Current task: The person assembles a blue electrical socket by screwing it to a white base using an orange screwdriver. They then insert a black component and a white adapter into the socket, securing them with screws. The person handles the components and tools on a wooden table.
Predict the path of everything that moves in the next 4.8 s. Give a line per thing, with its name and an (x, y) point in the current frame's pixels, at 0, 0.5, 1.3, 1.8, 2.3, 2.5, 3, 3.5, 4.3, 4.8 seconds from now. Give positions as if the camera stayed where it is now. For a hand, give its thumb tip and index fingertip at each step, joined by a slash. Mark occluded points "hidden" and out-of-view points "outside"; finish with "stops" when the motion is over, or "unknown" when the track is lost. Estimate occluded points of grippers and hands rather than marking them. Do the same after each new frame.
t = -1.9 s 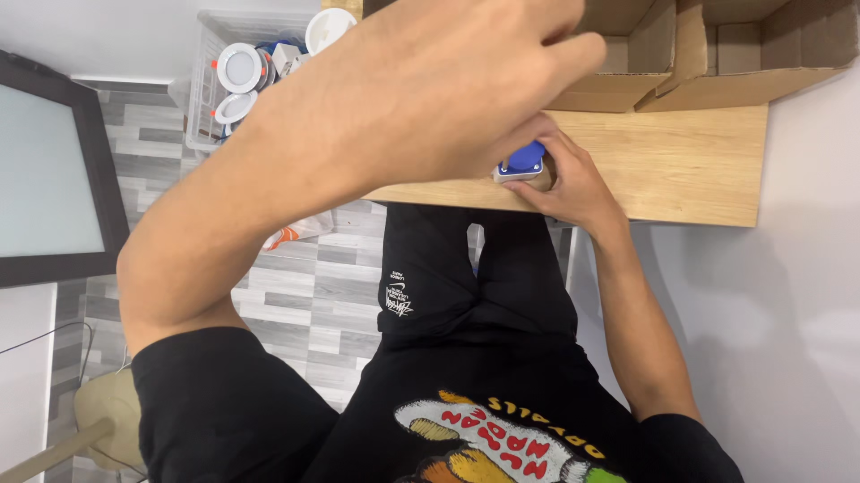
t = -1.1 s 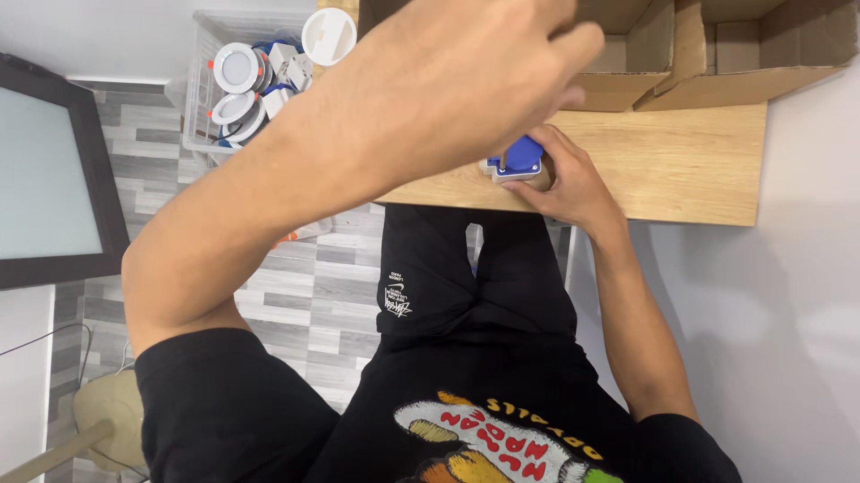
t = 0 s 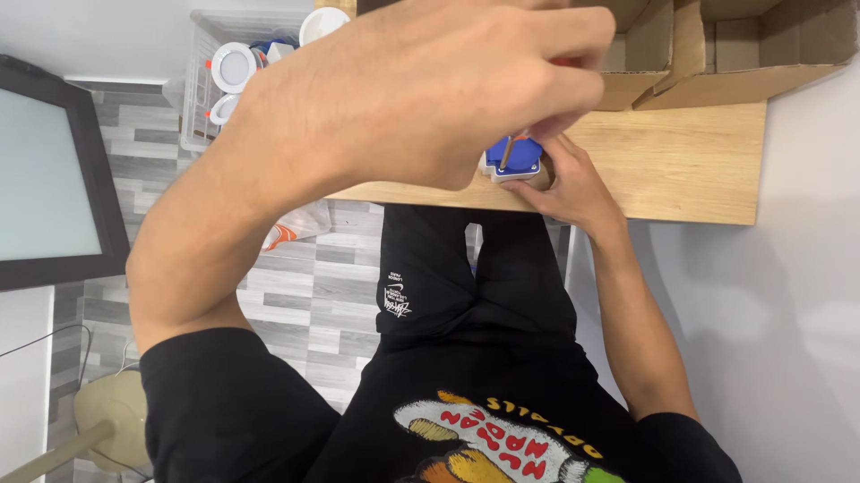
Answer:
orange-handled screwdriver: (509, 145) (500, 152) (533, 117) (521, 108) (307, 17) outside outside (377, 27) outside (331, 78)
small metal screw: hidden hidden hidden hidden hidden hidden hidden hidden outside (493, 60)
left hand: (472, 103)/(517, 119) (560, 90)/(538, 41) (529, 106)/(559, 72) (504, 59)/(562, 103) (305, 48)/outside outside outside (354, 52)/(368, 20) (354, 21)/(292, 2) (287, 83)/(178, 78)
right hand: (505, 185)/(517, 141) (504, 184)/(512, 127) (506, 189)/(516, 137) (500, 193)/(512, 137) (504, 192)/(510, 133) (505, 190)/(510, 132) (503, 190)/(507, 136) (510, 186)/(504, 142) (497, 189)/(503, 133) (505, 184)/(518, 120)

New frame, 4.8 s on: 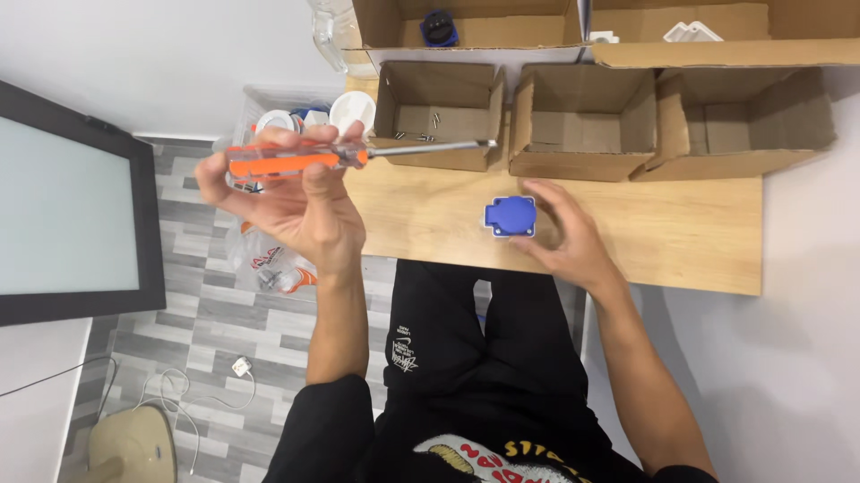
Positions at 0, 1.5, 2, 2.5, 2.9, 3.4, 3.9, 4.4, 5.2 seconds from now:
orange-handled screwdriver: (352, 156) (433, 277) (434, 303) (405, 259) (447, 174) (490, 155) (499, 145) (499, 153) (501, 144)
small metal screw: (490, 142) (554, 282) (549, 324) (468, 326) (479, 247) (492, 223) (496, 214) (493, 218) (494, 211)
left hand: (316, 159)/(230, 158) (439, 283)/(330, 252) (451, 301)/(352, 253) (426, 241)/(345, 219) (461, 157)/(415, 114) (516, 155)/(493, 94) (544, 131)/(491, 93) (447, 130)/(503, 138) (464, 137)/(507, 147)
right hand: (511, 241)/(523, 183) (570, 269)/(569, 260) (567, 300)/(566, 292) (541, 269)/(554, 243) (501, 249)/(517, 187) (504, 244)/(516, 190) stops

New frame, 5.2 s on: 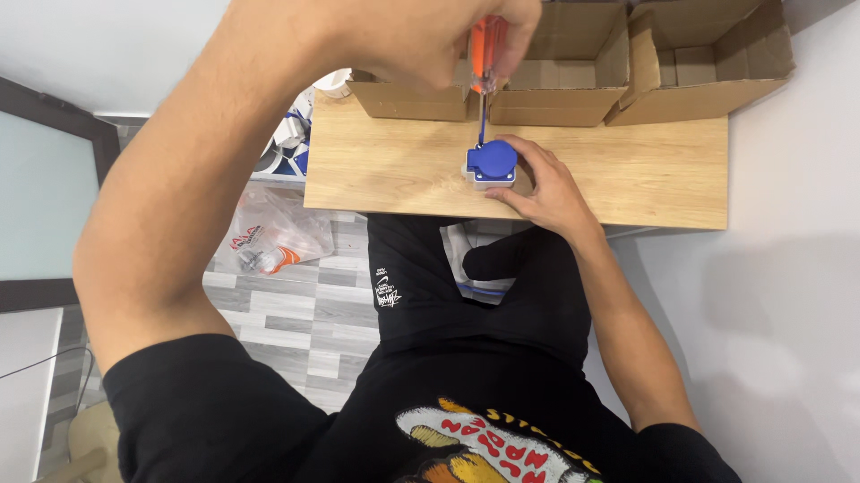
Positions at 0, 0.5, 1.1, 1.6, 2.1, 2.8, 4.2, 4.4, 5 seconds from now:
orange-handled screwdriver: (485, 76) (472, 76) (476, 80) (497, 92) (490, 92) (486, 91) hidden (503, 91) (484, 78)
left hand: (448, 72)/(491, 78) (505, 26)/(479, 43) (533, 31)/(468, 67) (468, 102)/(502, 86) (455, 67)/(482, 75) (469, 59)/(484, 67) unknown

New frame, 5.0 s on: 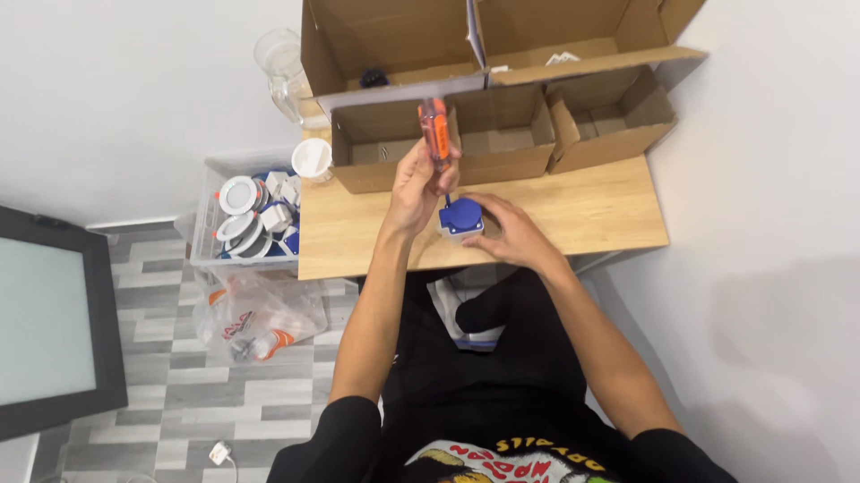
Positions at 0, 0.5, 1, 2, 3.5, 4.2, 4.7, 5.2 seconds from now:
orange-handled screwdriver: (439, 152) (438, 145) (442, 150) (435, 209) stops
blue socket on white base: (461, 217) (462, 217) (462, 217) (507, 264) (501, 308) (481, 323) (458, 317) (359, 339)
left hand: (424, 150)/(456, 149) (420, 141)/(452, 140) (426, 160)/(450, 144) (455, 220)/(452, 205) (492, 335)/(477, 276) (460, 339)/(461, 296) (446, 341)/(440, 297) (340, 338)/(356, 322)
right hand: (461, 245)/(462, 194) (461, 243)/(460, 194) (464, 241)/(462, 194) (493, 291)/(526, 246) (504, 347)/(513, 281) (487, 354)/(488, 308) (474, 347)/(481, 286) (500, 327)/(504, 294)

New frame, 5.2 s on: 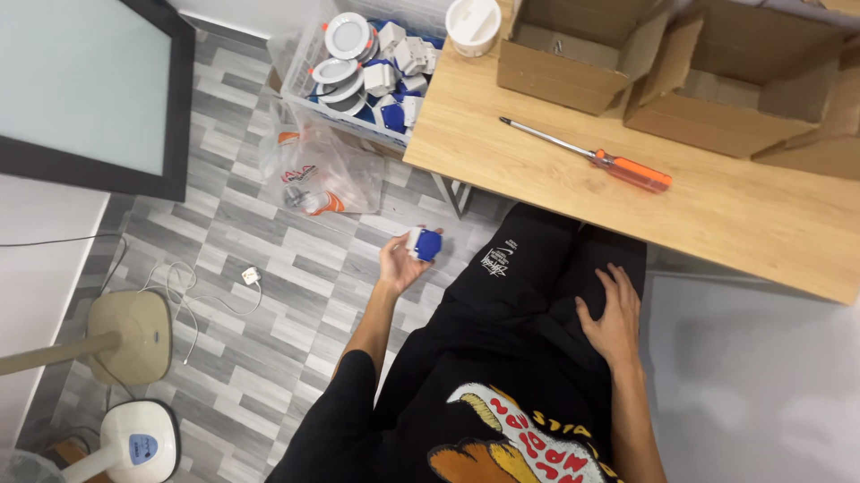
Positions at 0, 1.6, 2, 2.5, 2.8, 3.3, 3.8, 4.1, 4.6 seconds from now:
blue socket with black terminal core: hidden hidden hidden outside (681, 9) (668, 168) (622, 211) (620, 204) (624, 202)
left hand: (408, 235)/(427, 226) outside outside outside unknown
right hand: (577, 299)/(598, 269) (752, 201)/(749, 195) (756, 194)/(750, 190) (762, 194)/(755, 192) (767, 196)/(761, 196) outside (832, 122)/outside (840, 133)/(852, 125) (839, 140)/(854, 130)

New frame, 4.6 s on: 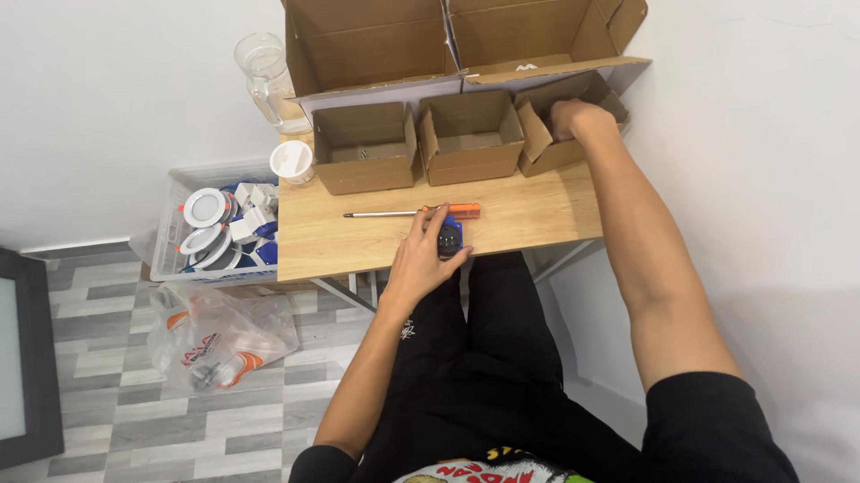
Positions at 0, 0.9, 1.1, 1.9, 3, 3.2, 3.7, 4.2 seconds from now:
black gasket ring: hidden (563, 100) (543, 140) (458, 230) (458, 233) stops
left hand: (468, 254)/(446, 205) (484, 257)/(451, 223) (483, 256)/(448, 219) (446, 240)/(453, 235) (453, 244)/(453, 238) (453, 244)/(453, 238) (453, 248)/(453, 246) (449, 251)/(452, 254)
right hand: (558, 146)/(563, 138) (573, 108)/(578, 90) (557, 146)/(575, 132) (478, 243)/(472, 228) (474, 237)/(469, 235) (474, 238)/(468, 235) (474, 241)/(470, 240) (479, 251)/(471, 248)

